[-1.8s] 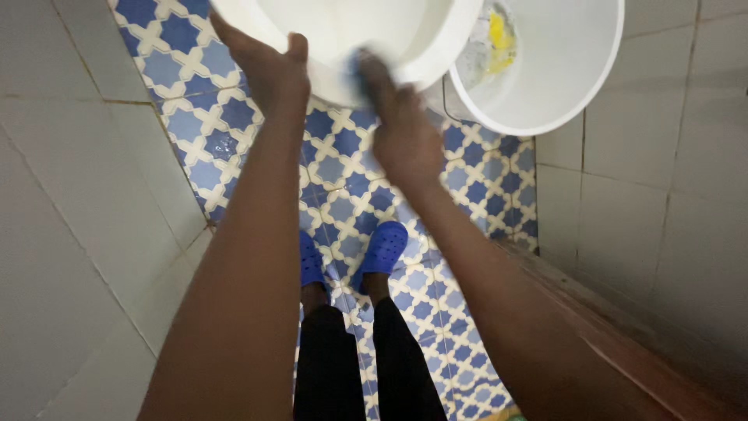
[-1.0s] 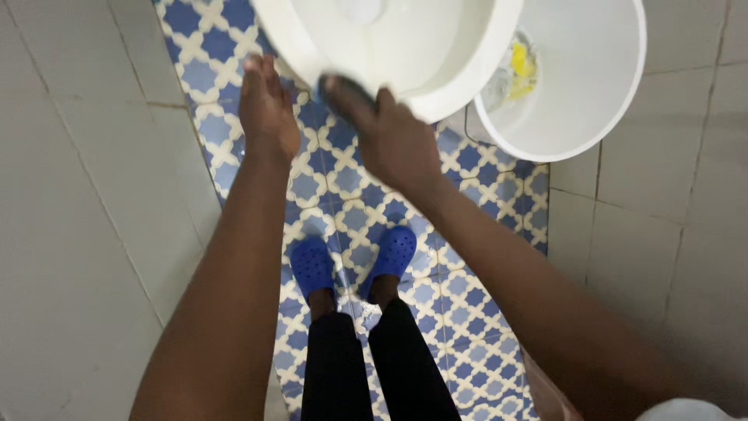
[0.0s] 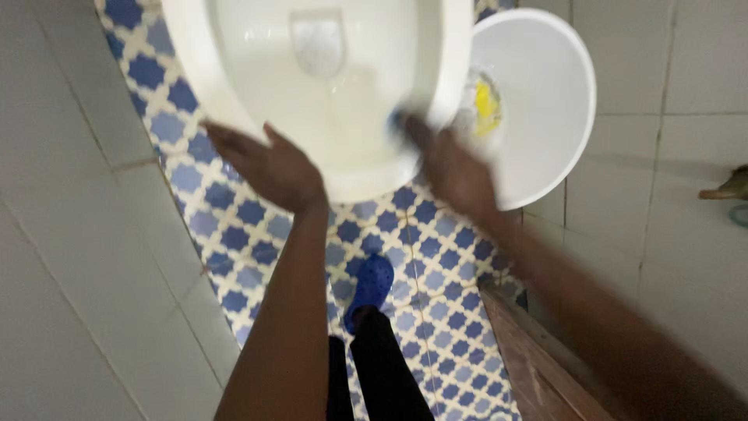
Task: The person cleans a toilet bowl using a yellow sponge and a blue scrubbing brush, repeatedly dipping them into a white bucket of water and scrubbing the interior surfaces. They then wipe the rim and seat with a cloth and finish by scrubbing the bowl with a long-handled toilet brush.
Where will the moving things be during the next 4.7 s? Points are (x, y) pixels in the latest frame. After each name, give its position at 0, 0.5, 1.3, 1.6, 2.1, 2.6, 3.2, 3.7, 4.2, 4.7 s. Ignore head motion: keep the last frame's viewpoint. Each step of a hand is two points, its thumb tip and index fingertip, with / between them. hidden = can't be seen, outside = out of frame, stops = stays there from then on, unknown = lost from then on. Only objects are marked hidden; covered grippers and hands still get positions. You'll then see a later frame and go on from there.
blue scrubbing brush: (413, 132) (415, 143) (532, 178) stops
white plastic bucket: (518, 108) (518, 108) (478, 75) (524, 116) (558, 197) (573, 200) stops
clear plastic container: (464, 117) (464, 117) (464, 117) (464, 117) (464, 117) (464, 117) (464, 117) (488, 172) (532, 189) (500, 172)
left hand: (263, 125)/(199, 124) (262, 127)/(201, 133) (305, 175)/(296, 167) (445, 143)/(425, 127) (483, 193)/(458, 172) (488, 179)/(476, 158) (457, 155)/(457, 142) (437, 160)/(434, 150) (464, 181)/(457, 170) (471, 184)/(472, 178)
right hand: (438, 154)/(438, 108) (425, 160)/(421, 108) (488, 157)/(511, 157) (525, 177)/(529, 175) (538, 245)/(549, 246) (488, 229)/(497, 218) (467, 183)/(457, 187) (462, 186)/(465, 184) (483, 199)/(478, 198) (444, 175)/(453, 172)

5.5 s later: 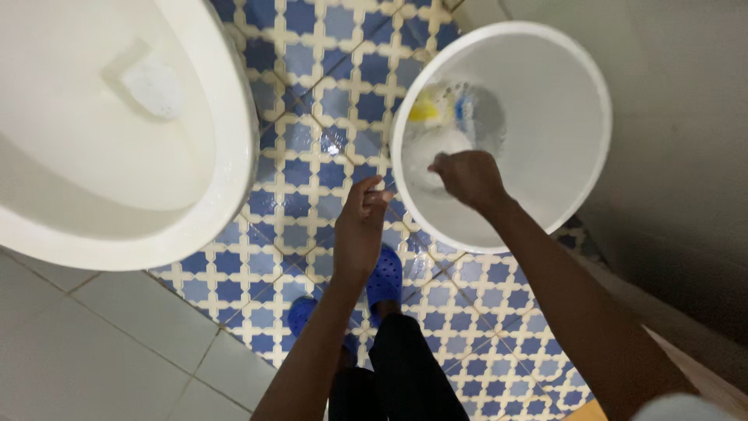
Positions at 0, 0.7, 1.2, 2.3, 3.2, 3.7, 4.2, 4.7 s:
blue scrubbing brush: (464, 115) (464, 115) (464, 115) (464, 115) (464, 115) (464, 115) (464, 115) (490, 98)
clear plastic container: (437, 157) (245, 312) (90, 384) outside (27, 337) (620, 72) (493, 120) (454, 92)
left hand: (385, 193)/(377, 179) (245, 233)/(301, 222) (167, 294)/(208, 283) (34, 204)/(90, 184) (262, 148)/(291, 126) (424, 123)/(418, 112) (504, 96)/(499, 81) (485, 111)/(484, 102)
right hand: (434, 170)/(442, 169) (246, 373)/(265, 359) (28, 391)/(60, 383) (99, 228)/(141, 224) (290, 190)/(321, 191) (546, 108)/(550, 107) (514, 149)/(528, 140) (480, 139)/(477, 142)

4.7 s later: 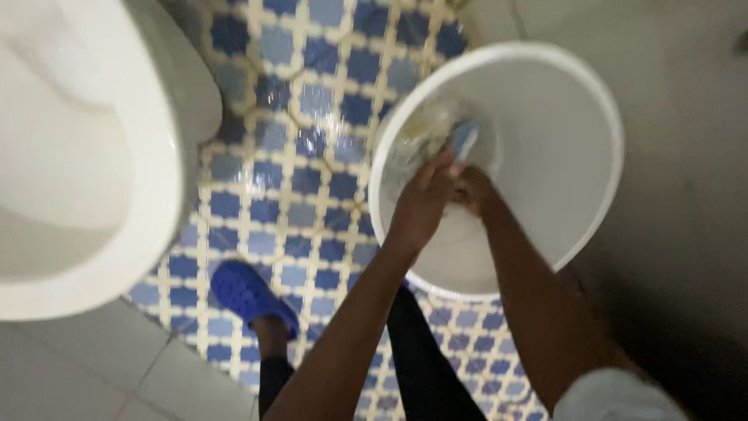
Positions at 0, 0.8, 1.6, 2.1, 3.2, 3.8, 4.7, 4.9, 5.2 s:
blue scrubbing brush: (462, 145) (230, 70) outside outside outside outside outside outside outside
left hand: (451, 174)/(452, 158) (18, 81)/(5, 32) outside outside outside outside outside outside outside
right hand: (451, 171)/(448, 172) (385, 54)/(396, 25) outside outside outside outside (172, 155)/(92, 72) (235, 167)/(170, 100) (251, 98)/(190, 18)

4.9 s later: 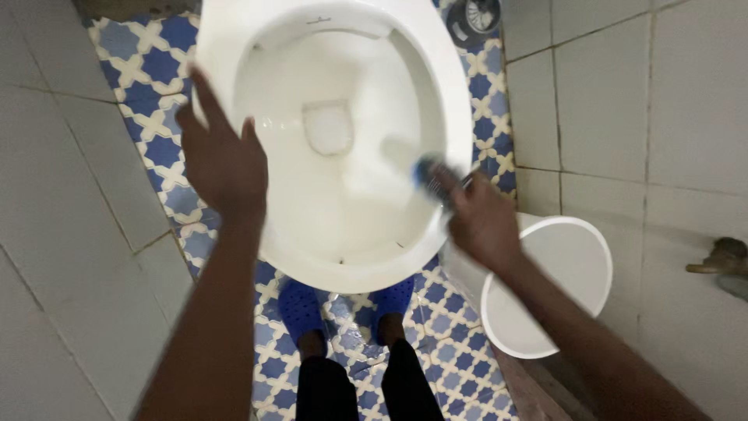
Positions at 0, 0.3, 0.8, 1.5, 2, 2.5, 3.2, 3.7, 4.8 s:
blue scrubbing brush: (439, 184) (470, 140) (448, 190) (474, 126) (399, 68) (245, 105) (259, 120) (254, 148) (455, 194)
left hand: (255, 121)/(196, 74) (276, 199)/(217, 183) (273, 194)/(217, 177) (275, 193)/(217, 177) (283, 186)/(221, 170) (277, 173)/(223, 159) (275, 156)/(223, 135) (293, 171)/(226, 159) (312, 245)/(277, 240)
right hand: (462, 212)/(453, 170) (473, 178)/(473, 136) (465, 202)/(453, 168) (475, 167)/(469, 125) (411, 98)/(409, 31) (274, 115)/(230, 83) (288, 121)/(239, 92) (261, 175)/(245, 126) (448, 221)/(452, 206)

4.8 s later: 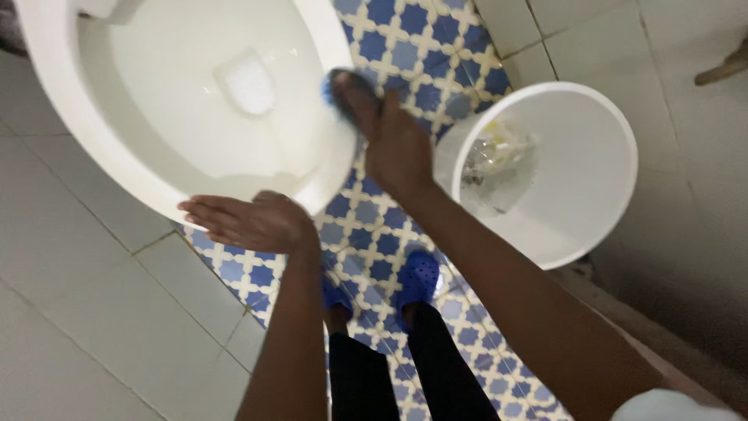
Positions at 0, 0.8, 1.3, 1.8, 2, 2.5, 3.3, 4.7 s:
blue scrubbing brush: (354, 102) outside outside outside outside outside (69, 14) (365, 177)
left hand: (245, 205)/(184, 200) (166, 149)/(99, 176) (131, 119)/(69, 132) (126, 111)/(68, 120) (126, 111)/(69, 123) (124, 107)/(64, 117) (121, 110)/(63, 115) (232, 193)/(162, 214)
right hand: (359, 136)/(356, 117) (355, 33)/outside (320, 5)/outside (205, 12)/outside (187, 38)/outside (184, 31)/outside (88, 54)/(6, 32) (395, 172)/(349, 141)

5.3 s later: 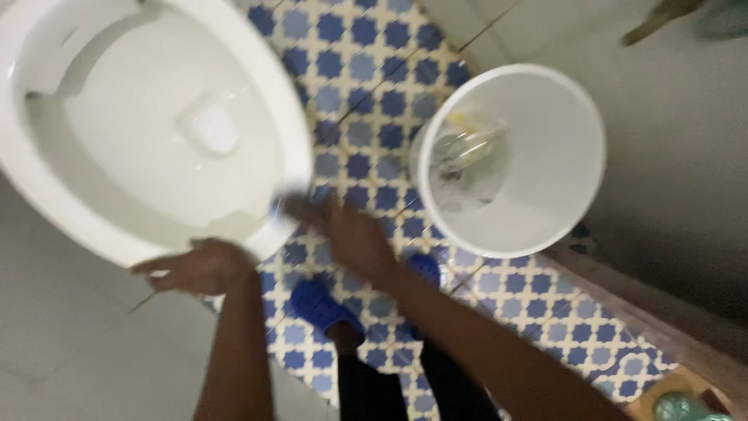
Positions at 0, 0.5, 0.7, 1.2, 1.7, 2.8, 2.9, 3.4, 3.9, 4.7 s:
blue scrubbing brush: (300, 210) (518, 187) (500, 132) (500, 132) (500, 132) (500, 132) (500, 132) (500, 132) (500, 132) hidden
small white cloth: hidden hidden hidden hidden (468, 167) (173, 155) (173, 152) (219, 154) (320, 181) hidden
left hand: (190, 241)/(140, 278) (396, 228)/(384, 210) (452, 171)/(451, 157) (466, 157)/(463, 140) (455, 162)/(434, 161) (136, 177)/(200, 163) (124, 183)/(199, 167) (135, 173)/(172, 158) (257, 181)/(257, 172) (93, 183)/(24, 184)
right hand: (327, 217)/(300, 192) (509, 175)/(533, 161) (498, 179)/(502, 174) (437, 167)/(428, 175) (468, 179)/(472, 167) (117, 115)/(144, 157) (126, 107)/(157, 155) (321, 133)/(289, 133) (324, 192)/(345, 186) outside

